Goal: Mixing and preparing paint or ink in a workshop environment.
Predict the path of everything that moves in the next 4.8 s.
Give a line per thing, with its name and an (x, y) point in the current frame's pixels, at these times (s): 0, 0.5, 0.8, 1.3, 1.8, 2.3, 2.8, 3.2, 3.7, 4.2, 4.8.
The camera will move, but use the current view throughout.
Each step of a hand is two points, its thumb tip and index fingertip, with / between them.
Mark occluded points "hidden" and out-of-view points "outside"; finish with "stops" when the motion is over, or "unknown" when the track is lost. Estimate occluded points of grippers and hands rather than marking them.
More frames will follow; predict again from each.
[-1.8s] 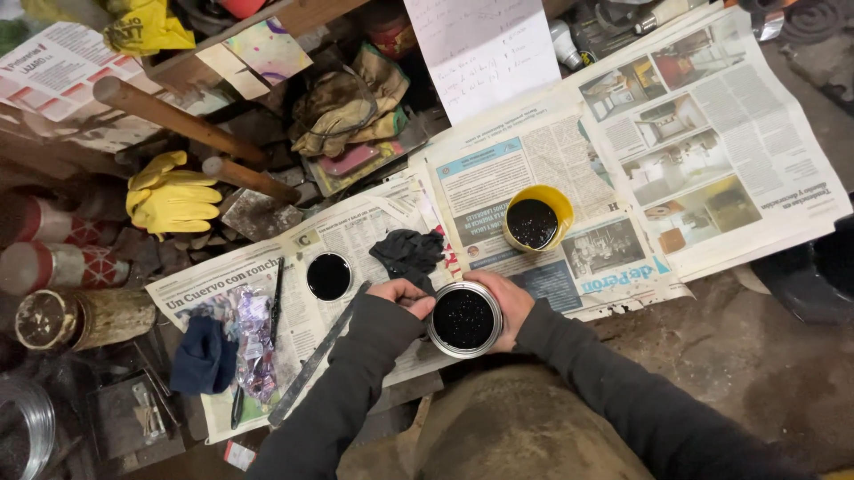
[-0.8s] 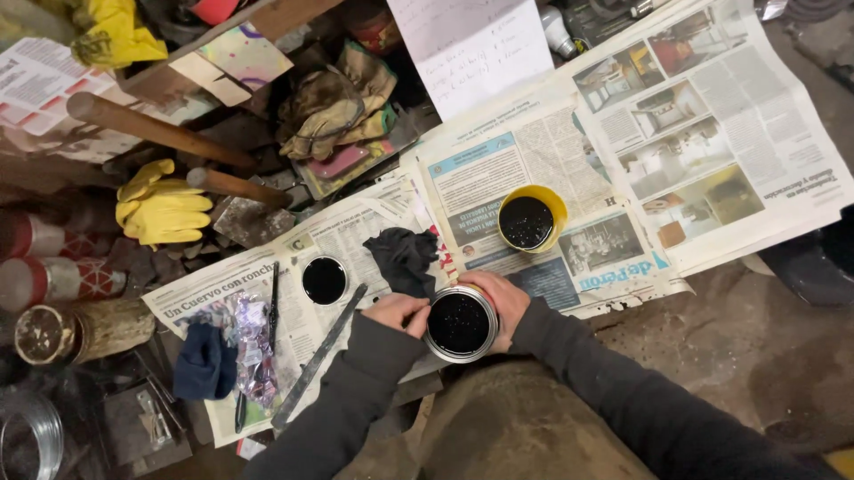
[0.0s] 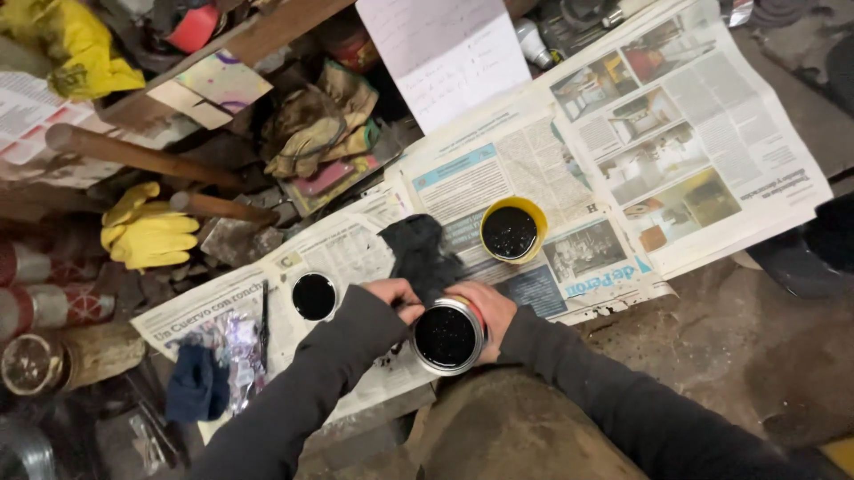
metal paint can: (447, 336) (451, 334) (456, 325) (436, 290) (411, 296) stops
black rag: (419, 255) (382, 235) (384, 231) (359, 234) (370, 220) (338, 268) (338, 268) (338, 268) (327, 254) (289, 279) (289, 279)
left hand: (420, 311)/(414, 307) (345, 228)/(333, 221) (369, 253)/(369, 232) (349, 298)/(349, 278) (351, 246)/(341, 232) (349, 307)/(317, 293) (374, 449)/(346, 447) (360, 377)/(336, 372) (270, 253)/(269, 247) outside/(251, 437) outside
right hand: (463, 356)/(453, 289) (462, 361)/(451, 293) (451, 356)/(443, 299) (425, 334)/(449, 256) (454, 352)/(483, 290) (468, 353)/(472, 292) (446, 412)/(450, 397) outside outside/(494, 475) outside/(468, 467) outside

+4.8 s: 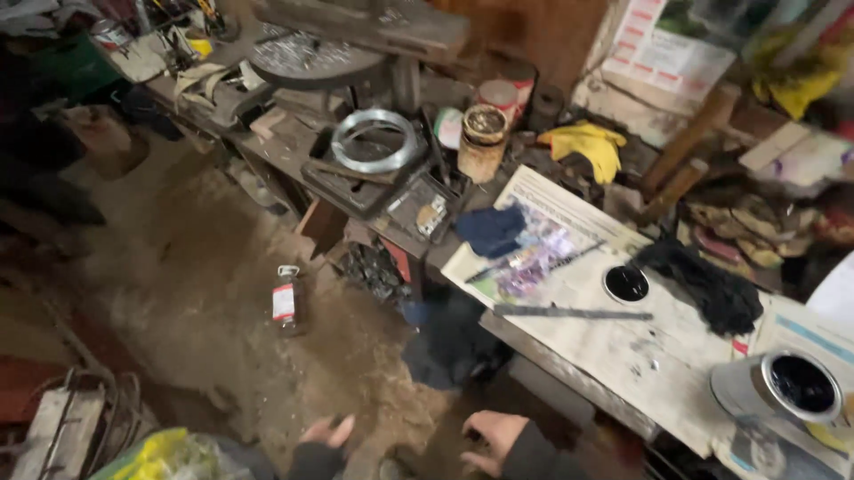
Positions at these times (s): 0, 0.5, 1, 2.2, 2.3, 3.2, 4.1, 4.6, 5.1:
navy blue cloth: (490, 229) (468, 229) (387, 335) (400, 316) (397, 310) (434, 336) (429, 326) (434, 328) (396, 339)
left hand: (352, 423)/(346, 432) (251, 426)/(324, 401) (401, 381)/(422, 369) (357, 378)/(427, 370) (367, 380)/(418, 383) (442, 350)/(442, 350) (419, 334)/(396, 306) (435, 350)/(437, 330) (367, 395)/(360, 365)
right hand: (464, 453)/(470, 433) (457, 249)/(463, 227) (403, 361)/(398, 328) (417, 341)/(405, 325) (420, 333)/(406, 329) (445, 311)/(413, 305) (444, 336)/(435, 319) (447, 325)/(431, 281) (446, 301)/(425, 296)

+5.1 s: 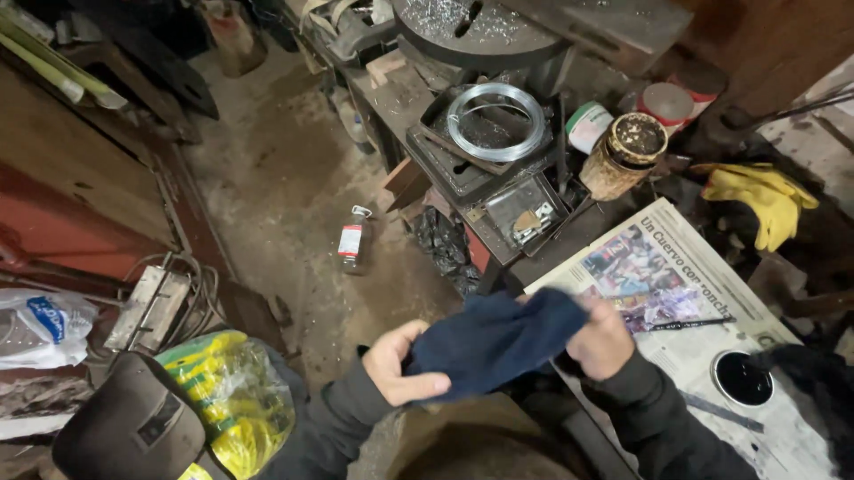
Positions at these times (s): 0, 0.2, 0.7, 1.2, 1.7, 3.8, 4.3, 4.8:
navy blue cloth: (494, 341) (514, 332) (477, 368) (462, 308) (385, 317) hidden (344, 127) (318, 242)
dark plastic bottle: hidden hidden hidden hidden hidden outside outside (389, 125)
left hand: (444, 383)/(444, 348) (420, 372)/(403, 367) (409, 435)/(432, 383) (426, 370)/(438, 358) (367, 305)/(370, 294) outside unknown
right hand: (558, 321)/(536, 307) (595, 296)/(549, 286) (515, 317)/(496, 296) (472, 239)/(461, 234) (418, 304)/(406, 299) unknown

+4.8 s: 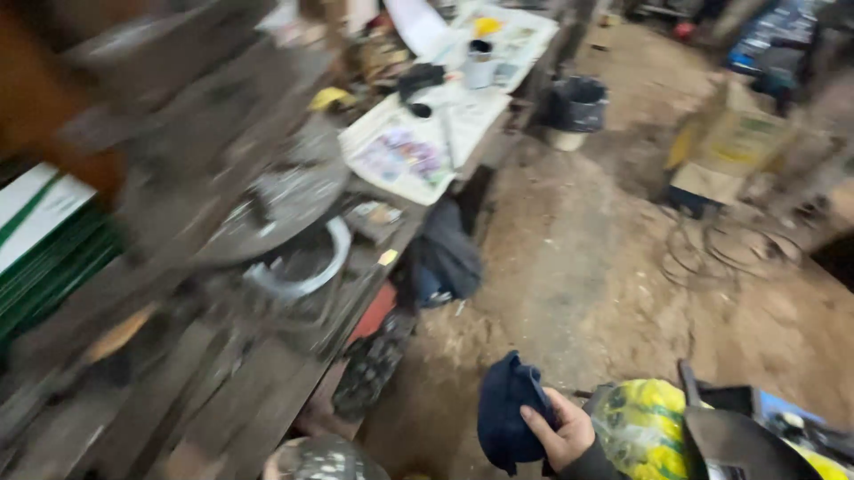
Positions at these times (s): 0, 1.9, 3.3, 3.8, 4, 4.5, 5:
navy blue cloth: (512, 412) (520, 92) (546, 72) stops
dark plastic bottle: (324, 461) hidden (543, 125) (537, 104) stops
small black bottle cap: hidden hidden hidden (557, 31) (564, 44) (570, 50) (571, 50)
right hand: (522, 411)/(520, 391) (534, 61)/(539, 50) (552, 67)/(548, 64) (562, 37)/(552, 25) (569, 49)/(559, 38) (575, 52)/(566, 48) (576, 52)/(566, 48)

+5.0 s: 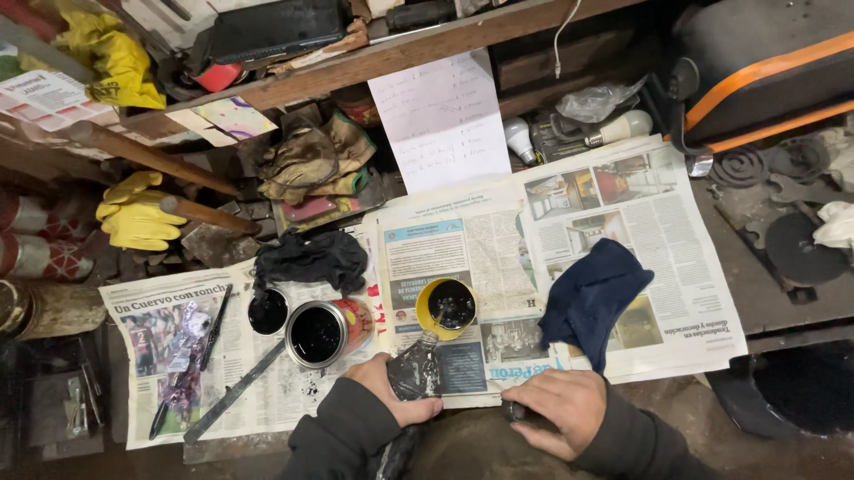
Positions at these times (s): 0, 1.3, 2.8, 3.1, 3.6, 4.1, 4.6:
dark plastic bottle: (415, 369) (375, 296) (357, 277) stops
round paint can lid: (267, 311) (267, 311) (215, 363) (217, 386) (263, 366) (331, 327) (309, 322)
left hand: (437, 406)/(395, 374) (398, 306)/(340, 273) (224, 382)/(156, 352) (223, 406)/(130, 380) (275, 394)/(220, 324) (347, 343)/(310, 287) (321, 362)/(251, 312)
right hand: (519, 425)/(510, 394) (362, 301)/(340, 291) (329, 425)/(319, 407) (330, 451)/(321, 433) (368, 458)/(367, 438) (418, 460)/(419, 439) (364, 468)/(359, 439)

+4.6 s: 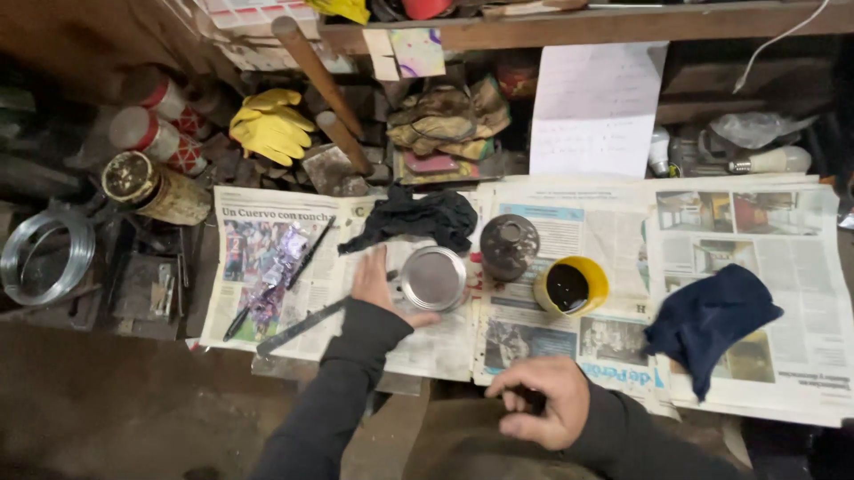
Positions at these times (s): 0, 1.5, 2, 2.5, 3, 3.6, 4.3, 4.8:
metal paint can: (432, 281) (431, 289) (433, 279) (419, 283) (282, 314) (218, 353) (219, 332) (297, 268)
round paint can lid: (432, 277) (431, 285) (434, 277) (420, 279) (280, 312) (214, 352) (216, 331) (296, 266)
thin black paintbrush: (310, 252) (310, 252) (310, 252) (310, 252) (310, 252) (305, 271) (300, 279) (373, 298)
left hand: (432, 318)/(384, 252) (455, 316)/(435, 263) (445, 307)/(419, 249) (434, 317)/(417, 257) (307, 342)/(260, 296) (253, 370)/(195, 334) (255, 354)/(200, 317) (326, 292)/(272, 257)
right hand: (503, 423)/(498, 395) (425, 250)/(427, 269) (410, 275)/(425, 303) (410, 257)/(411, 270) (336, 267)/(330, 260) (320, 244)/(318, 242) (313, 259)/(311, 255) (396, 301)/(390, 293)

